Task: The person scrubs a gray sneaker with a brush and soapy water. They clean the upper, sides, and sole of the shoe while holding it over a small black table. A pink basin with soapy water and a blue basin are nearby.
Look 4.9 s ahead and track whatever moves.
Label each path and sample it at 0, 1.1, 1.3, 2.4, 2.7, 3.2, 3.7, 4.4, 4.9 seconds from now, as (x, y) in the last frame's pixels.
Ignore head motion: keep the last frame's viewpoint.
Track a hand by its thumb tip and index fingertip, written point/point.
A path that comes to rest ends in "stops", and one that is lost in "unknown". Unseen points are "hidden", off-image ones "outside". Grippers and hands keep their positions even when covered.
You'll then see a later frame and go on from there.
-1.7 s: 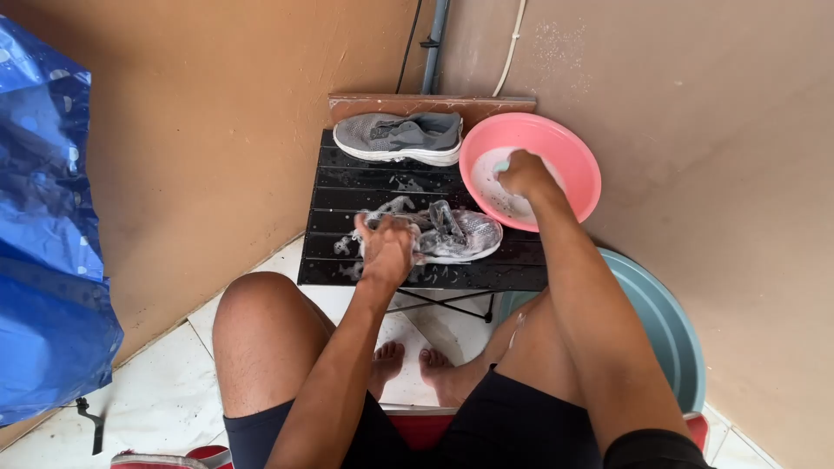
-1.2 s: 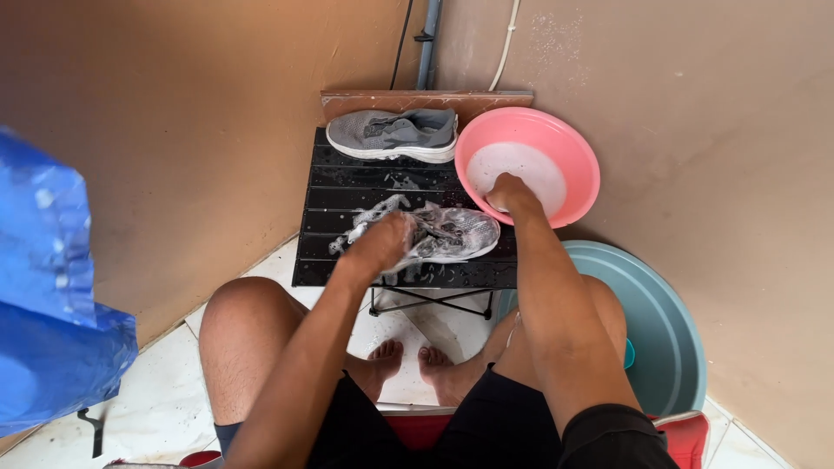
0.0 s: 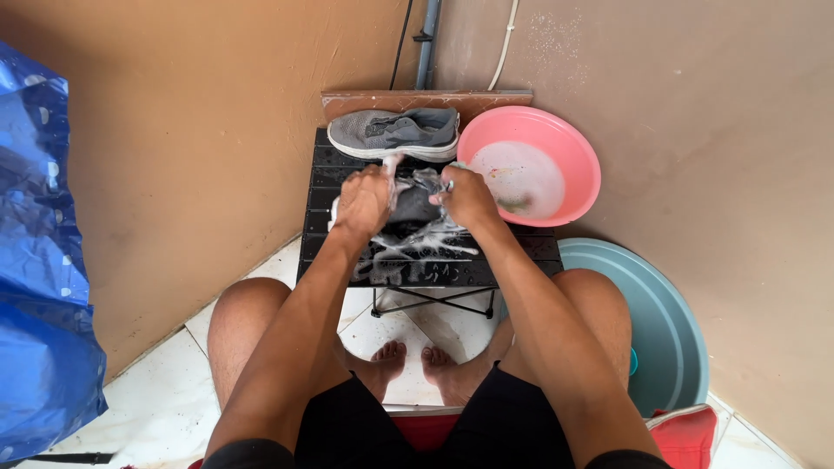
soapy gray sneaker: (409, 201) (403, 199) (401, 197) (413, 238) (422, 234) (415, 233) (411, 257) (418, 261) (423, 247)
light teal scrub brush: (455, 175) (444, 229) (442, 237) (456, 204) (452, 192) (439, 168) (428, 203) (433, 179) (432, 171)
left hand: (393, 187)/(380, 183) (395, 220)/(398, 197) (395, 217)/(398, 188) (433, 196)/(425, 205) (432, 181)/(436, 193) (429, 175)/(436, 186) (427, 174)/(435, 181) (415, 177)/(424, 177) (410, 157)/(420, 163)
right hand: (433, 201)/(436, 190) (412, 239)/(418, 224) (424, 220)/(425, 217) (445, 174)/(445, 184) (436, 178)/(452, 165) (423, 169)/(446, 171) (405, 208)/(424, 204) (417, 174)/(435, 182) (393, 218)/(406, 222)

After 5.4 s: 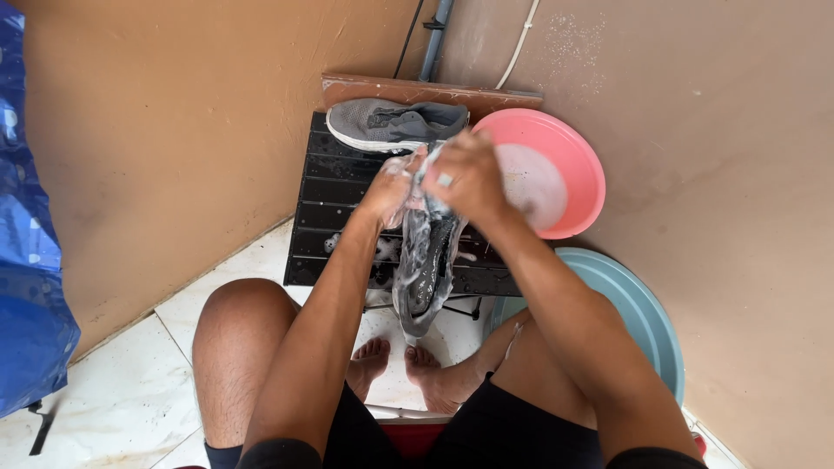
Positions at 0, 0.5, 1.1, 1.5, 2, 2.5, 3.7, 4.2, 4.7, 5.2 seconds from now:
soapy gray sneaker: (425, 242) (428, 240) (434, 238) (433, 239) (434, 234) (431, 222) (428, 227) (427, 220) (413, 219) (416, 235)
light teal scrub brush: (442, 172) (456, 164) (474, 147) (460, 162) (458, 150) (469, 137) (435, 167) (440, 155) (451, 168) (419, 195)
left hand: (422, 154)/(434, 166) (433, 156)/(441, 170) (454, 192)/(463, 183) (439, 187)/(447, 181) (433, 168)/(447, 143) (444, 177)/(454, 157) (423, 186)/(437, 176) (424, 178)/(444, 161) (422, 189)/(403, 182) (421, 172)/(421, 190)
right hand: (430, 170)/(438, 182) (446, 155)/(454, 172) (486, 126)/(493, 156) (453, 145)/(459, 165) (459, 133)/(463, 148) (481, 114)/(483, 143) (442, 149)/(450, 179) (449, 134)/(451, 160) (442, 147)/(458, 168) (418, 213)/(416, 204)

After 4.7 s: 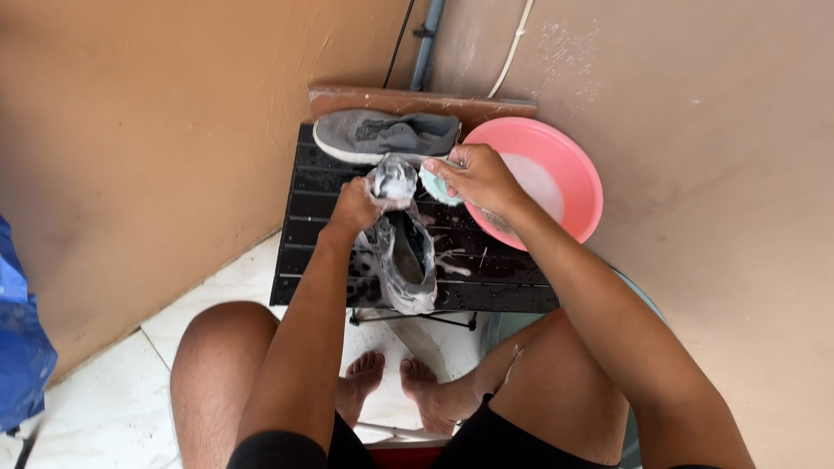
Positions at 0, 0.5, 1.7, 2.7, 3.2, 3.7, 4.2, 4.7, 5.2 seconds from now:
soapy gray sneaker: (403, 234) (406, 251) (408, 261) (408, 276) (398, 279) (401, 269) (397, 268) (412, 265) (409, 271)
light teal scrub brush: (440, 184) (408, 211) (428, 211) (432, 213) (403, 229) (419, 195) (411, 236) (435, 203) (437, 211)
left hand: (412, 204)/(393, 196) (410, 187)/(411, 204) (417, 166)/(420, 167) (422, 176)/(443, 190) (401, 187)/(424, 199) (406, 164)/(431, 177) (396, 161)/(437, 164) (410, 161)/(429, 172) (422, 169)/(444, 188)
right hand: (430, 162)/(447, 184) (408, 229)/(405, 221) (415, 205)/(428, 219) (421, 214)/(438, 224) (396, 226)/(417, 240) (418, 194)/(431, 211) (403, 247)/(424, 266) (431, 191)/(444, 207) (432, 205)/(448, 219)

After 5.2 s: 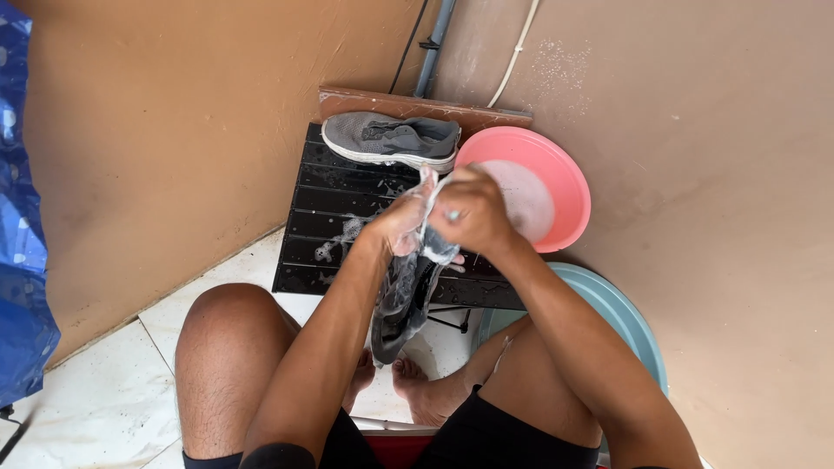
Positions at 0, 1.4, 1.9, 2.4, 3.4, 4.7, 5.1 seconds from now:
soapy gray sneaker: (409, 267) (411, 257) (417, 254) (416, 260) (411, 251) (402, 184) (402, 216)
light teal scrub brush: (439, 208) (428, 219) (469, 164) (450, 186) (496, 211) (455, 236) (432, 240)
left hand: (426, 170)/(445, 190) (398, 149)/(442, 153) (413, 143)/(435, 156) (439, 211)/(451, 208) (423, 258)/(390, 242) (407, 203)/(386, 168) (408, 232)/(396, 202)
right hand: (434, 202)/(449, 216) (429, 220)/(436, 237) (455, 159)/(467, 173) (444, 171)/(451, 186) (491, 225)/(499, 217) (450, 225)/(448, 219) (398, 252)/(401, 250)

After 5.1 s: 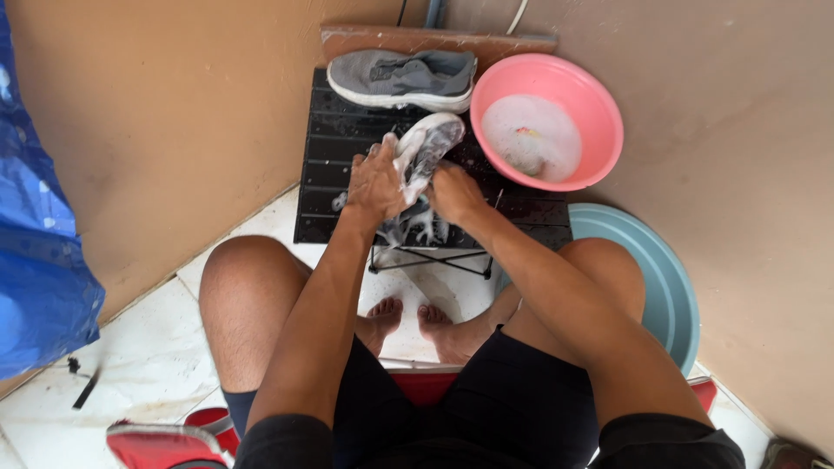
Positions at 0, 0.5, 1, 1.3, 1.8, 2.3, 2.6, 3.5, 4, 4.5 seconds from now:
light teal scrub brush: (446, 189) (423, 195) (425, 197) (427, 198) (419, 208) (424, 195) (426, 189) (434, 182) (431, 188) (414, 213)
left hand: (420, 183)/(408, 152) (410, 182)/(402, 157) (432, 184)/(424, 148) (418, 177)/(416, 151) (426, 170)/(419, 144) (426, 175)/(427, 162) (418, 177)/(412, 158) (417, 164)/(416, 151) (416, 156)/(415, 143) (420, 163)/(418, 141)
right hand: (412, 205)/(415, 202) (417, 209)/(427, 192) (414, 223)/(414, 194) (420, 204)/(423, 167) (408, 226)/(413, 197) (415, 207)/(428, 184) (415, 206)/(427, 186) (422, 195)/(440, 176) (420, 196)/(440, 173) (403, 220)/(420, 204)

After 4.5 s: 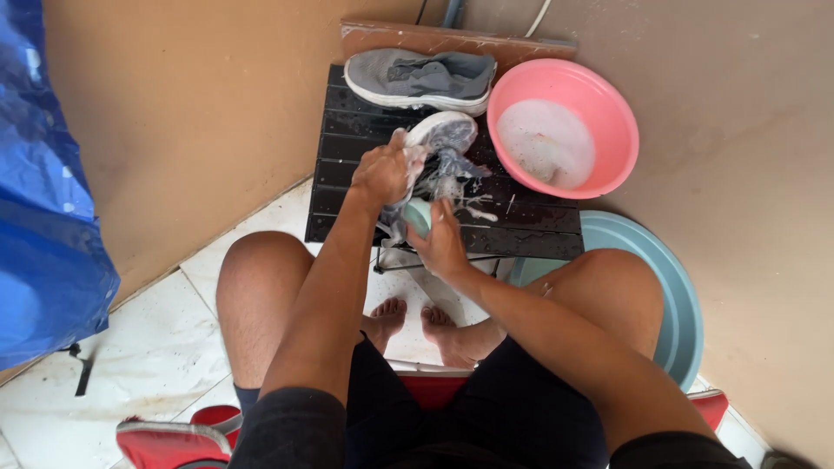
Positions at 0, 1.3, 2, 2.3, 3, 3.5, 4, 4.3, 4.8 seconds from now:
soapy gray sneaker: (424, 164) (418, 162) (403, 162) (405, 165) (406, 163) (411, 193) (405, 195) stops
light teal scrub brush: (417, 218) (530, 148) (423, 176) (424, 187) (429, 174) (433, 161) (405, 162) (395, 166) (420, 173)
left hand: (424, 166)/(423, 144) (428, 169)/(425, 151) (410, 173)/(415, 157) (412, 177)/(415, 160) (407, 173)/(413, 163) (417, 199)/(413, 162) (398, 178)/(401, 171) (393, 174)/(398, 165) (400, 172)/(413, 159)
right hand: (406, 224)/(424, 209) (519, 162)/(556, 146) (426, 197)/(424, 180) (413, 210)/(423, 191) (408, 183)/(423, 185) (425, 168)/(436, 162) (401, 177)/(413, 174) (385, 177)/(399, 177) (409, 182)/(428, 183)

